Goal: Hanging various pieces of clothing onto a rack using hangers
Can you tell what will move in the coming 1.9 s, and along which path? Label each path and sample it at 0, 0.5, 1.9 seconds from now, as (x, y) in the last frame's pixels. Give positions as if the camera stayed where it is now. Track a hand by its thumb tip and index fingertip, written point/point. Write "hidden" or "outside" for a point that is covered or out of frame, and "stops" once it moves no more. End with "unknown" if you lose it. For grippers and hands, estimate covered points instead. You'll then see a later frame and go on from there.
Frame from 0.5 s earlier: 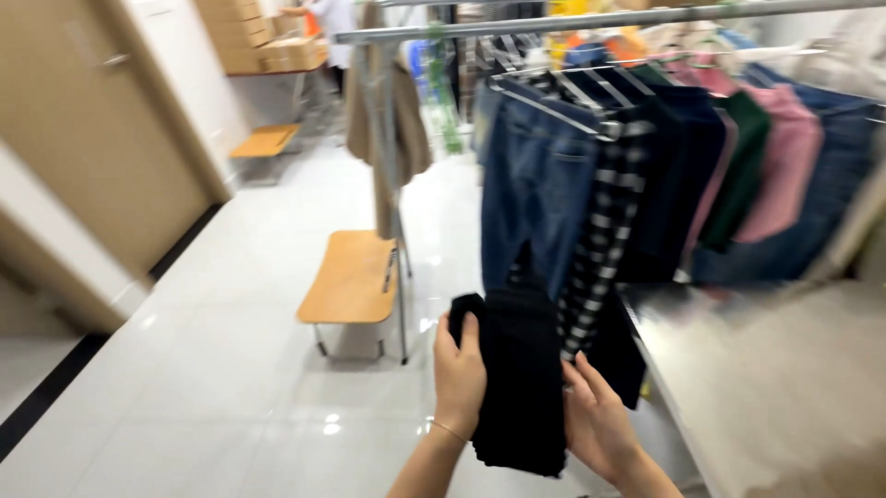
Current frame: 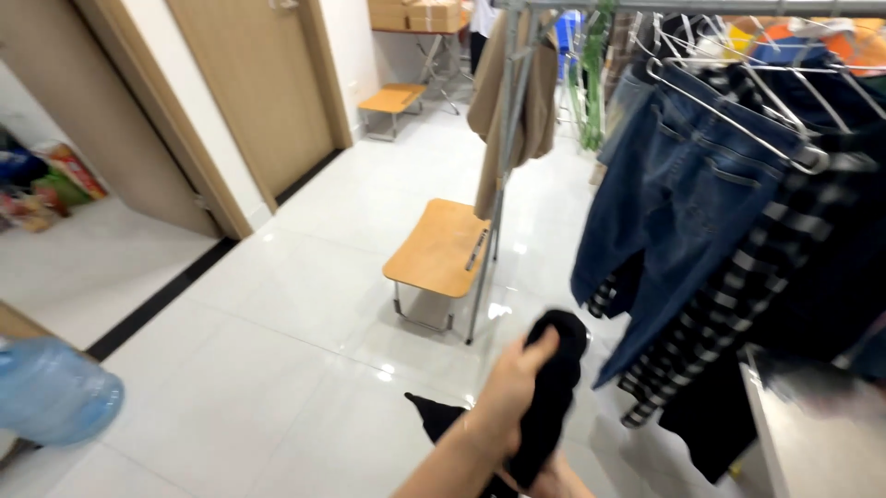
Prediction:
black pants: (543, 404) (388, 441) (504, 306)
left hand: (558, 327)/(566, 343) (203, 411)/(205, 406) (396, 237)/(418, 230)
right hand: (535, 415)/(510, 416) (544, 360)/(535, 360) (579, 237)/(579, 233)

